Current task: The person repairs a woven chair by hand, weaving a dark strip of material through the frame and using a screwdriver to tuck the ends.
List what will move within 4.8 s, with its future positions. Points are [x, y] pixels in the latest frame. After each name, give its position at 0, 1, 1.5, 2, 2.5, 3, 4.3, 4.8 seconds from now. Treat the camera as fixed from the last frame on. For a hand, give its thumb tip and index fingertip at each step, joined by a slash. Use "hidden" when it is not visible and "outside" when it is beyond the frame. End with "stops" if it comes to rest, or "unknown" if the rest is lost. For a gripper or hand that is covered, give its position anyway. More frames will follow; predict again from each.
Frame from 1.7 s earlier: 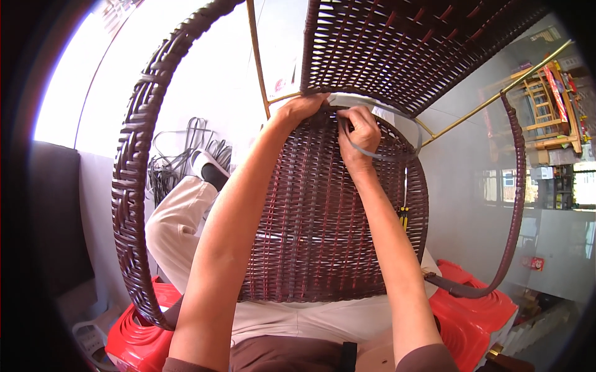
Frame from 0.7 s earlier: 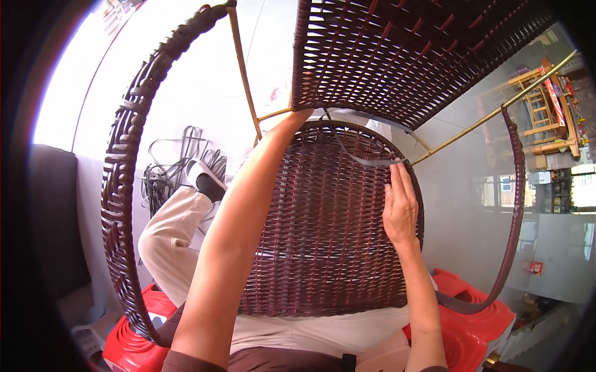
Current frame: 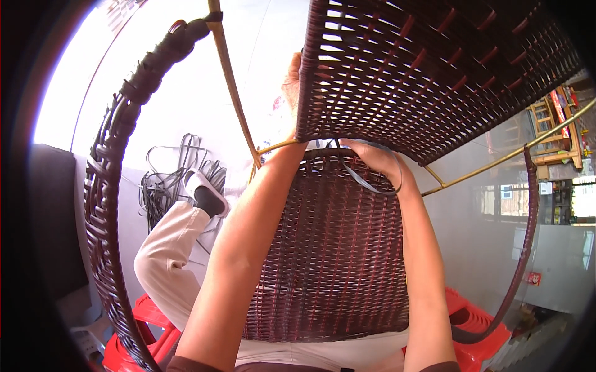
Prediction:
dark brown woven chair: [331, 232] [321, 235] [323, 234] [328, 234] [328, 234] [331, 235] [326, 240] [319, 239]
dark flat weaving strip: [368, 186] [338, 146] [320, 153] [321, 154] [326, 146] [339, 150] [330, 147] [323, 144]
left hand: [327, 87]/[322, 81] [315, 132]/[318, 124] [314, 140]/[321, 138] [319, 149]/[324, 142] [330, 151]/[332, 144] [328, 140]/[326, 135] [336, 154]/[322, 150] [332, 152]/[323, 145]
right hand: [341, 140]/[343, 131] [362, 112]/[374, 97] [359, 113]/[364, 100] [360, 114]/[361, 102] [371, 112]/[370, 103] [366, 112]/[362, 104] [325, 105]/[319, 100] [330, 132]/[328, 130]

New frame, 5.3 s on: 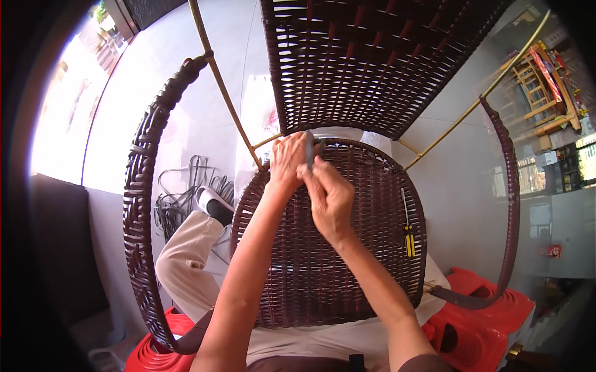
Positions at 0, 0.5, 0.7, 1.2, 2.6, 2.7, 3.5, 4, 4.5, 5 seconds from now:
dark brown woven chair: [321, 240] [323, 225] [321, 223] [328, 219] [329, 224] stops
dark flat weaving strip: [309, 152] [309, 192] [301, 190] [308, 202] [315, 255] [315, 254] [318, 238] [319, 232] [333, 214] [351, 253]
left hand: [320, 148]/[309, 142] [317, 143]/[310, 139] [319, 142]/[312, 138] [317, 144]/[310, 137] [317, 332]/[321, 337] [317, 333]/[322, 338] [318, 324]/[319, 330] [321, 324]/[323, 328] [322, 339]/[321, 334] [360, 317]/[359, 309]
right hand: [305, 172]/[303, 171] [321, 226]/[314, 227] [316, 231]/[309, 233] [317, 259]/[310, 260] [328, 331]/[324, 324] [326, 331]/[322, 324] [316, 322]/[315, 326] [340, 275]/[341, 265] [335, 231]/[328, 230] [353, 335]/[345, 337]

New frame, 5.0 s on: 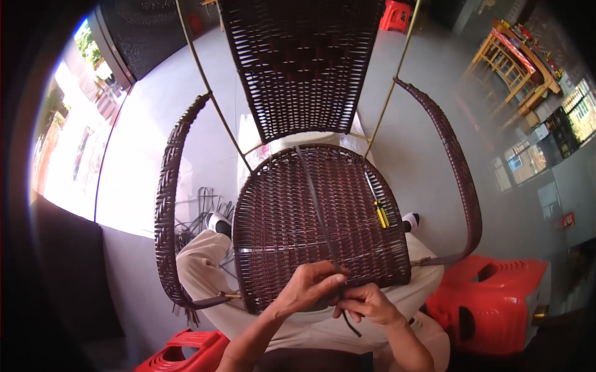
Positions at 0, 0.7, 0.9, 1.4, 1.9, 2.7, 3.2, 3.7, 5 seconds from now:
dark flat weaving strip: [322, 223] [306, 220] [311, 228] [344, 195] [347, 192] [355, 179] [390, 167] [371, 168] [366, 154]
yellow-handled screwdriver: [379, 206] [379, 206] [379, 206] [379, 206] [379, 206] [372, 205] [304, 208] [294, 188] [301, 184]
left hand: [338, 277]/[340, 275] [330, 325]/[329, 329] [335, 327]/[332, 331] [307, 315]/[335, 299] outside [373, 217]/[361, 213] [303, 216]/[304, 210] [296, 196]/[296, 190] [306, 192]/[299, 187]
right hand: [340, 303]/[333, 306] [318, 271]/[313, 256] [313, 310]/[306, 301] [381, 270]/[381, 267] [396, 249]/[394, 249] [439, 217]/[437, 212] [414, 185]/[415, 183] [393, 184]/[392, 181] [311, 143]/[310, 141]

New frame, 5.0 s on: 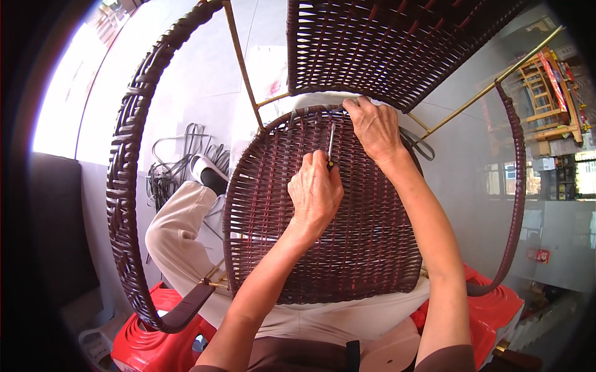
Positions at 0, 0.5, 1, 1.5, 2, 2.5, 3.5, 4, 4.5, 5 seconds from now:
dark brown woven chair: [337, 200] [337, 201] [338, 202] [334, 205] [336, 205] [335, 205] [338, 211] stops
dark flat weaving strip: [417, 144] [417, 145] [417, 146] [416, 146] [416, 147] [416, 146] [411, 141] [410, 135] [407, 117] [406, 117]
yellow-handled screwdriver: [330, 158] [327, 161] [327, 152] [329, 141] [334, 151] [335, 151] [334, 140] [335, 141] [334, 144] [331, 149]
left hand: [332, 169]/[324, 161] [333, 168]/[323, 165] [332, 159]/[323, 155] [334, 149]/[325, 151] [335, 147]/[336, 141] [336, 148]/[339, 142] [338, 148]/[339, 140] [339, 148]/[339, 140] [339, 152]/[338, 142] [333, 154]/[336, 147]
right hand: [353, 106]/[351, 103] [355, 107]/[353, 103] [354, 107]/[353, 103] [357, 108]/[351, 105] [358, 107]/[348, 102] [354, 107]/[345, 103] [344, 102]/[336, 97] [340, 103]/[333, 100] [333, 97]/[329, 94] [334, 95]/[329, 94]

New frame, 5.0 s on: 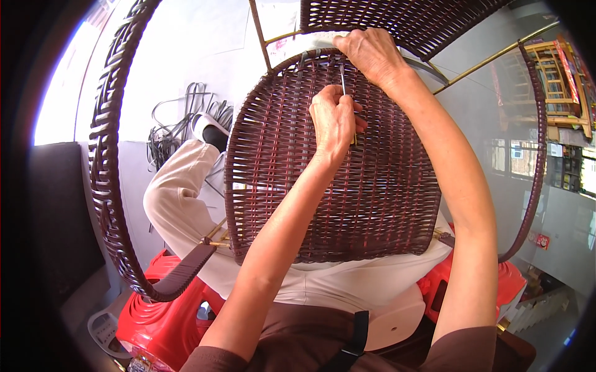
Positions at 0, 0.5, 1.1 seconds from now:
dark flat weaving strip: [425, 68] [423, 73] [351, 51]
right hand: [347, 41]/[342, 40] [353, 42]/[344, 43] [368, 82]/[370, 71]

